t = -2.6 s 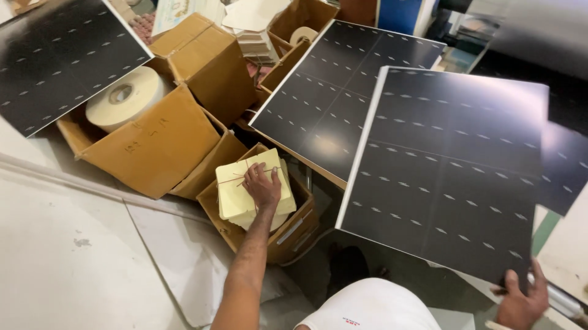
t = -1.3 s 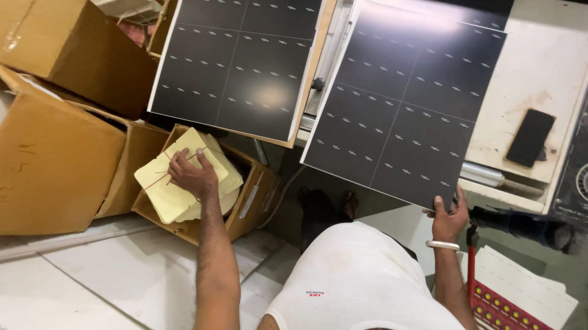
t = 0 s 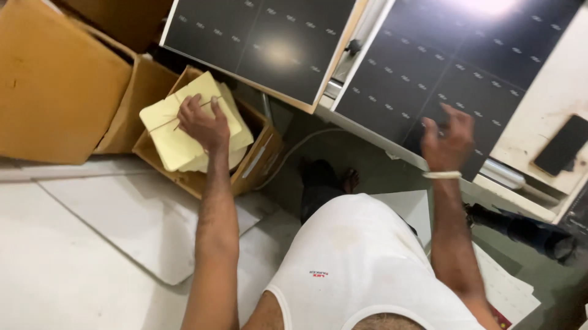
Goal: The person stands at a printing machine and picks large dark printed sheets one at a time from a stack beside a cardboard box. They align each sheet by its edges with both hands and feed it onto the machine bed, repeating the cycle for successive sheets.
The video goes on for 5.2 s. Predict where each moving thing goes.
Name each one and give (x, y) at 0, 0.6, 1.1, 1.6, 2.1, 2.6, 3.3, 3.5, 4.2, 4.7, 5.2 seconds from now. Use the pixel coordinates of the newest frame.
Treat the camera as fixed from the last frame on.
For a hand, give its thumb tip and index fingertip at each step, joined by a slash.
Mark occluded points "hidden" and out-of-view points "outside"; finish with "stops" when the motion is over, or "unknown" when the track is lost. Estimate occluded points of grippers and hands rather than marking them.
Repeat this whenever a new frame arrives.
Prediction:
large dark printed sheet: (452, 60) outside outside outside outside outside outside outside outside hidden hidden
large dark printed sheet: (257, 23) outside outside (357, 52) (448, 82) (452, 75) (455, 64) (455, 68) (452, 70) (459, 57) (462, 35)
right hand: (426, 120)/(442, 105) (302, 102)/(312, 97) (374, 96)/(377, 86) (449, 134)/(465, 113) (462, 185)/(483, 175) (458, 177)/(485, 166) (455, 173)/(483, 168) (456, 175)/(485, 169) (450, 177)/(474, 167) (457, 168)/(486, 155) (477, 130)/(500, 125)

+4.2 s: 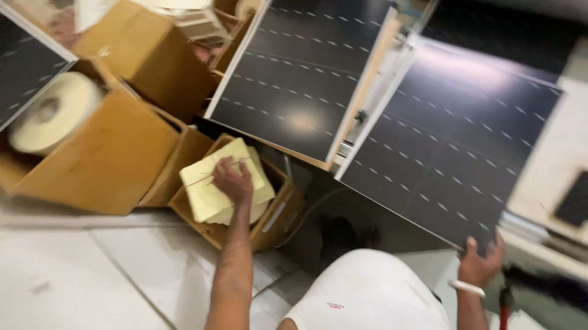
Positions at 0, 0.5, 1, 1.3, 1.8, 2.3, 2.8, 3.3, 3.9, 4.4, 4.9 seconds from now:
large dark printed sheet: (446, 139) (448, 130) (449, 113) (418, 124) stops
large dark printed sheet: (299, 62) (299, 62) (299, 62) (299, 62) (287, 73) (315, 91) (378, 124) (449, 148) (444, 142) (445, 139) (448, 136)
right hand: (467, 239)/(492, 229) (473, 229)/(500, 217) (488, 192)/(511, 188) (395, 165)/(403, 148) (313, 157)/(326, 155) (378, 172)/(392, 157) (454, 201)/(474, 184) (476, 245)/(501, 237) (474, 241)/(500, 237) (475, 241)/(502, 230) (467, 241)/(493, 230)

